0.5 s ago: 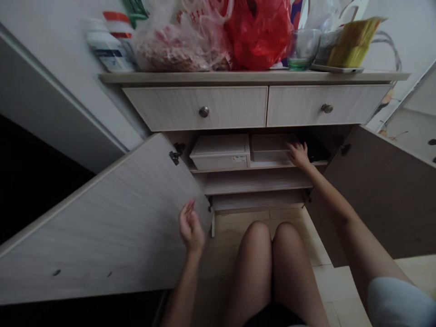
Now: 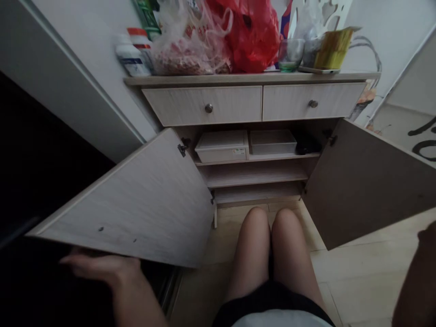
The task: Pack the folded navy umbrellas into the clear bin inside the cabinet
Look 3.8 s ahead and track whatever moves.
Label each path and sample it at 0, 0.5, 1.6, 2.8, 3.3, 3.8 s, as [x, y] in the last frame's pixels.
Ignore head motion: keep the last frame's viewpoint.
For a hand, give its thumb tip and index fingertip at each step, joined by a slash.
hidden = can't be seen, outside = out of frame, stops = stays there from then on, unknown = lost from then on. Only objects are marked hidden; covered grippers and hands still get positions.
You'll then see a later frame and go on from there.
light wood cabinet door: [146, 207] [205, 196] [220, 165] [219, 168] stops
light wood cabinet door: [361, 182] [338, 182] [299, 159] [304, 161] stops
left hand: [68, 250]/[95, 232] [198, 216]/[197, 212] [256, 152]/[257, 151] [232, 148]/[243, 172] [239, 150]/[246, 173] [247, 149]/[252, 166]

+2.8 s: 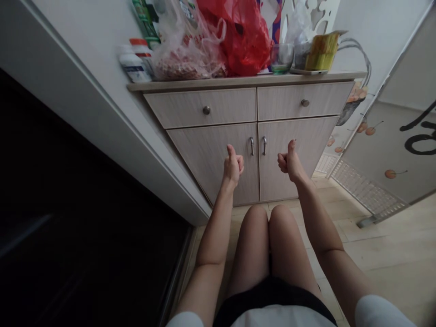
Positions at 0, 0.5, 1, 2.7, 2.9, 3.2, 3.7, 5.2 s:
light wood cabinet door: [217, 165] [217, 165] [217, 165] [171, 202] [166, 202] [153, 203] [148, 201] [148, 201]
light wood cabinet door: [296, 156] [296, 156] [296, 156] [351, 178] [358, 178] [360, 175] [355, 170] [355, 170]
clear plastic bin: [269, 141] [269, 141] [269, 141] [269, 141] [269, 141] [269, 141] [270, 141] [271, 194]
left hand: [228, 145]/[240, 168] [235, 148]/[242, 170] [243, 147]/[249, 163] [144, 227]/[142, 228] [124, 236]/[134, 228] [150, 233]/[111, 235] [255, 149]/[256, 151] [239, 213]/[247, 210]

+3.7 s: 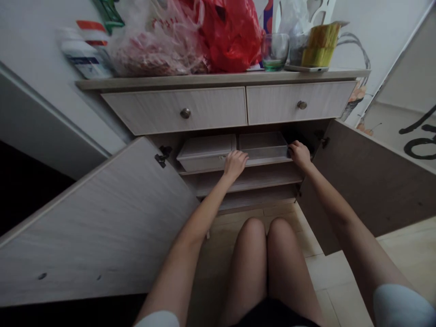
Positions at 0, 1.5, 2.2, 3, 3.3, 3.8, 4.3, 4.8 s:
clear plastic bin: [264, 147] [266, 212] [263, 220] stops
folded dark plaid umbrella: hidden [290, 146] [290, 146] [287, 143] [287, 146] [289, 157] [262, 213] [256, 207]
left hand: [248, 157]/[249, 158] [229, 239]/[239, 232] unknown
right hand: [290, 150]/[287, 149] [309, 223]/[307, 226] [302, 235]/[301, 229] [291, 153]/[292, 147] [290, 155]/[296, 146] [301, 166]/[305, 162] [287, 212]/[283, 206] [281, 207]/[275, 204]

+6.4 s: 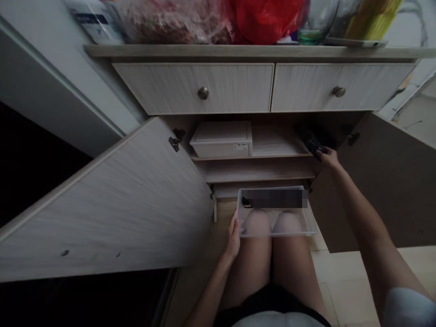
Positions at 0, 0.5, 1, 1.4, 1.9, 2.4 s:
folded navy plaid umbrella: [312, 142] [297, 203] [272, 212] [270, 212] [273, 211] [273, 210]
right hand: [315, 150]/[317, 147] [314, 207]/[304, 195] [296, 213]/[285, 203] [294, 211]/[287, 207] [320, 147]/[323, 141] unknown

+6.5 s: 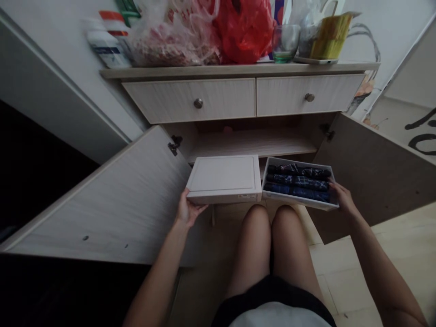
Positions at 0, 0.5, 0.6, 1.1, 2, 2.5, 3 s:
clear plastic bin: [299, 183] [290, 182] [288, 182] [294, 183] hidden hidden hidden
white box sleeve: [225, 178] [237, 183] [240, 183] [252, 184] [261, 174] [259, 149] [258, 145]
left hand: [188, 190]/[197, 186] [199, 197]/[207, 192] [202, 198]/[209, 193] [214, 199]/[220, 195] [237, 192]/[234, 191] [239, 158]/[237, 161] [240, 152]/[232, 151]
right hand: [328, 183]/[326, 180] [314, 177]/[312, 175] [311, 177]/[309, 175] [293, 177]/[291, 174] [289, 185]/[292, 169] [281, 148]/[281, 143] [279, 144]/[285, 136]

